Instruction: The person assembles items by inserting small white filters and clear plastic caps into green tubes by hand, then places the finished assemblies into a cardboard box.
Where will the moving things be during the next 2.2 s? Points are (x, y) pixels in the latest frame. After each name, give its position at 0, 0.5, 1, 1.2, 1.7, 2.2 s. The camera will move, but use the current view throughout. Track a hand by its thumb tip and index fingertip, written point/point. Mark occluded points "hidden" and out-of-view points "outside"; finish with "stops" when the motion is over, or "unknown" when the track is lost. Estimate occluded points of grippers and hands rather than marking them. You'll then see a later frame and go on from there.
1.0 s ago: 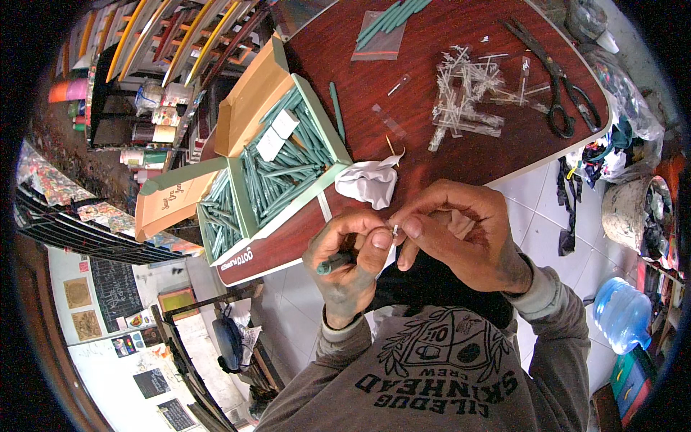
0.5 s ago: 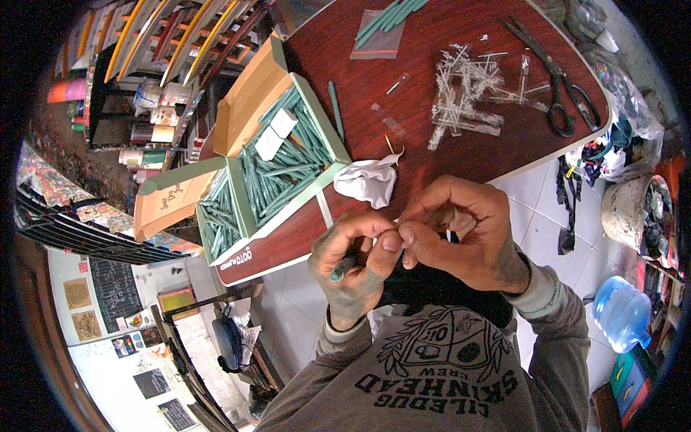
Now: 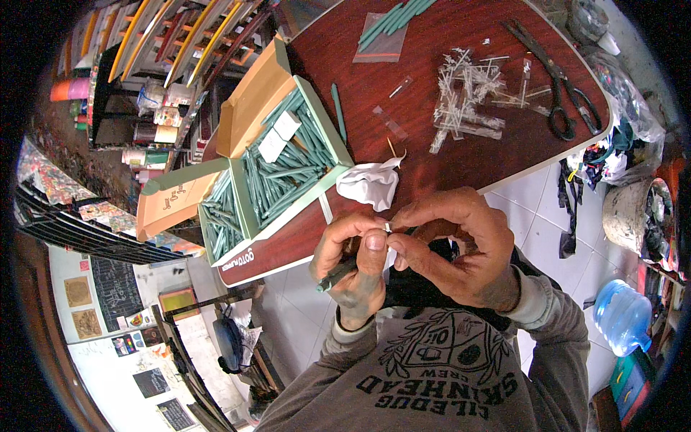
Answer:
green tube: (336, 276) (339, 275) (343, 278) (350, 284) (340, 293) (334, 297)
small clear plastic sleeve with white filter: (388, 229) (389, 226) (389, 225) (389, 225) (370, 230) (356, 230)
left hand: (372, 236)/(371, 227) (377, 234)/(371, 225) (378, 231)/(370, 224) (383, 231)/(370, 226) (366, 238)/(353, 232) (355, 238)/(339, 233)
right hand: (403, 246)/(410, 212) (405, 239)/(401, 218) (407, 237)/(409, 210) (399, 237)/(402, 214) (379, 241)/(378, 223) (364, 243)/(361, 229)

